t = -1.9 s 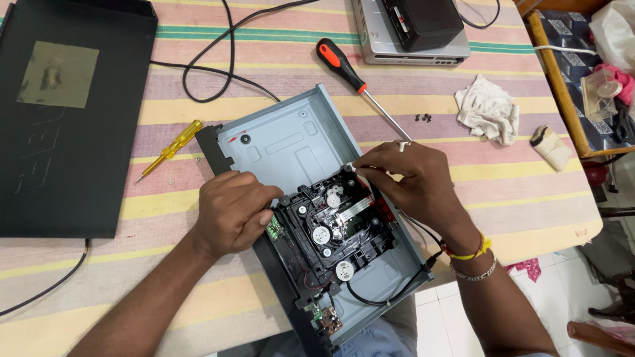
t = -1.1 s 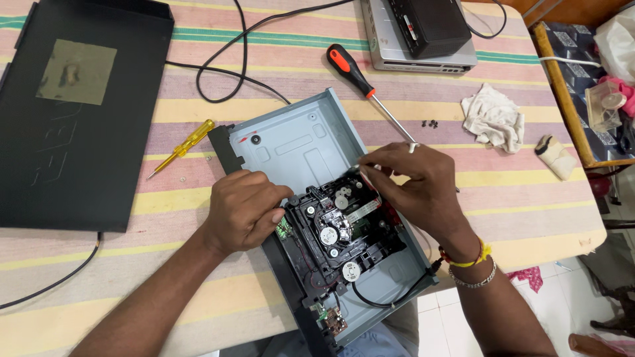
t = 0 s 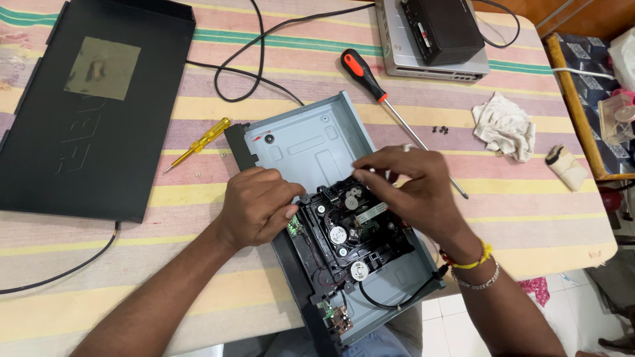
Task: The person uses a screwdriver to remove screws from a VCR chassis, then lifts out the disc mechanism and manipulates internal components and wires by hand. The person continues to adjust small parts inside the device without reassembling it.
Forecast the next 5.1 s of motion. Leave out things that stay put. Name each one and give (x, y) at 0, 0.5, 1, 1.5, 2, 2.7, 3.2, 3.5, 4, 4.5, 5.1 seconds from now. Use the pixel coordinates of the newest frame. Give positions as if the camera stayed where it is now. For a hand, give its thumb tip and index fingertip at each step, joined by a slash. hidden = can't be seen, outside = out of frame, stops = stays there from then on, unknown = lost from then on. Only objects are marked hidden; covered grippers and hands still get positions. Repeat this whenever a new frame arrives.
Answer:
small thin black brush: (371, 171) (374, 165) (334, 174) (339, 182) (336, 189) (339, 174) (335, 174) (330, 195) hidden hidden hidden
left hand: (300, 207)/(299, 195) (302, 205)/(300, 196) (301, 206)/(299, 195) (304, 206)/(300, 194) (304, 205)/(301, 193) (303, 205)/(301, 191) (302, 213)/(304, 183) stops
right hand: (359, 176)/(358, 167) (363, 170)/(360, 160) (340, 185)/(337, 176) (334, 189)/(331, 181) (333, 190)/(330, 181) (339, 180)/(337, 170) (336, 181)/(333, 172) (331, 204)/(326, 194) (333, 219)/(328, 211) (348, 241)/(343, 235) (372, 246)/(369, 238)

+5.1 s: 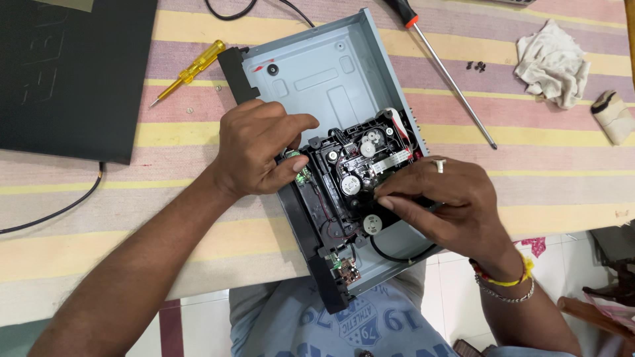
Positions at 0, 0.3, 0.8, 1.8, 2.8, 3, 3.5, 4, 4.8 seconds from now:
small thin black brush: hidden hidden (429, 180) (453, 177) (451, 160) (444, 171) (425, 127) (418, 141) (405, 149)
right hand: (389, 204)/(387, 196) (382, 208)/(378, 202) (417, 189)/(412, 178) (445, 179)/(445, 168) (442, 164)/(443, 153) (440, 172)/(440, 164) (421, 133)/(420, 123) (412, 146)/(409, 136) (397, 152)/(397, 139)

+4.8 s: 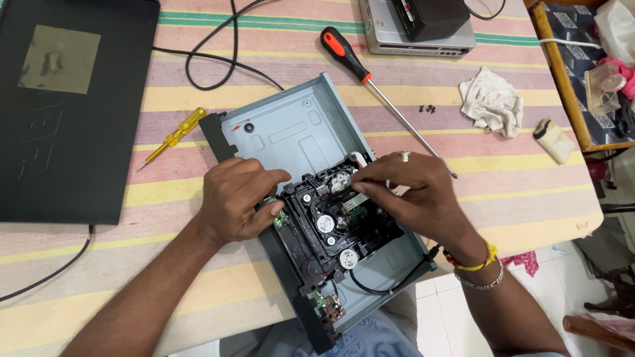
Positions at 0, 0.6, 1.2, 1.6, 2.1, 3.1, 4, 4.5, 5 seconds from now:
small thin black brush: (366, 182) (354, 169) (362, 159) (378, 155) (356, 164) (329, 179) hidden hidden hidden
right hand: (360, 185)/(358, 175) (349, 173)/(344, 164) (357, 163)/(352, 153) (375, 159)/(372, 149) (351, 169)/(346, 160) (326, 184)/(317, 176) (380, 223)/(372, 216) (384, 225)/(380, 217) (394, 216)/(387, 207)

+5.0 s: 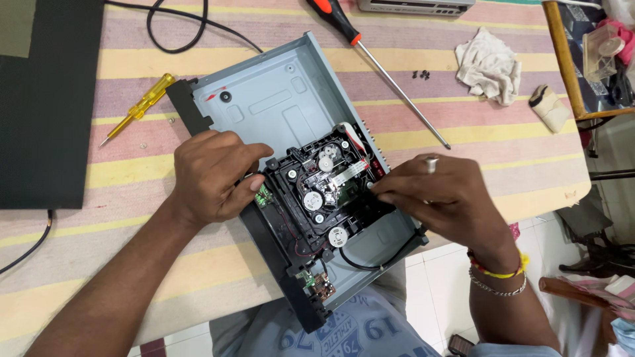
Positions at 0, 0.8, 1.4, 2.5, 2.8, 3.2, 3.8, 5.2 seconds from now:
small thin black brush: hidden (396, 187) hidden hidden hidden (315, 171) (304, 159) (320, 146)
right hand: (386, 196)/(380, 186) (392, 191)/(389, 182) (339, 200)/(326, 190) (317, 219)/(308, 217) (301, 175)/(288, 170) (323, 175)/(314, 169) (300, 169)/(292, 162) (319, 155)/(312, 144)

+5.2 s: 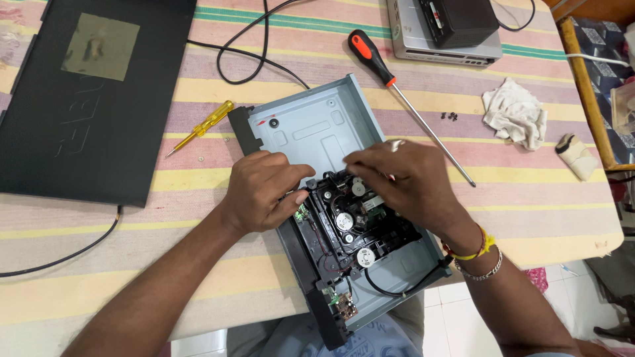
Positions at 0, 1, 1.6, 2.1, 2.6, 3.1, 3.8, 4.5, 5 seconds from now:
small thin black brush: (357, 166) (403, 150) (441, 126) (419, 161) (416, 153) (434, 195) (425, 187) (422, 184) (428, 194)
right hand: (356, 173)/(351, 163) (399, 152)/(399, 142) (453, 117)/(452, 118) (421, 159)/(421, 147) (416, 157)/(416, 145) (434, 194)/(431, 184) (424, 191)/(423, 179) (427, 181)/(429, 176) (430, 199)/(425, 184)

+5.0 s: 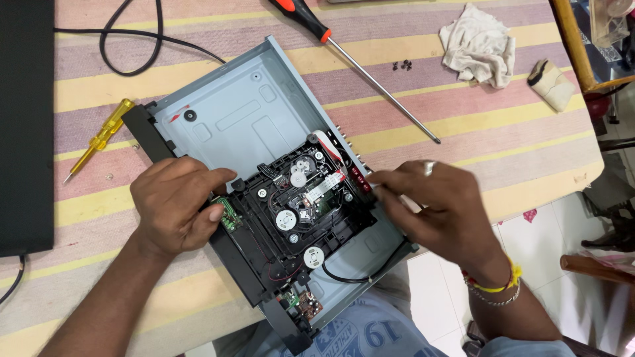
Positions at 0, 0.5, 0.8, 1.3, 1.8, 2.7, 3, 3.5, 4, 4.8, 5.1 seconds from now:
small thin black brush: (379, 186) (386, 190) (384, 194) (363, 214) hidden hidden hidden hidden hidden hidden (371, 222)
right hand: (382, 192)/(373, 175) (385, 193)/(380, 179) (385, 195)/(382, 183) (374, 218)/(362, 208) (372, 213)/(361, 205) (367, 220)/(356, 217) (364, 232)/(358, 225) (363, 232)/(354, 225) (355, 240)/(342, 232) (368, 233)/(358, 229) (378, 222)/(370, 214)

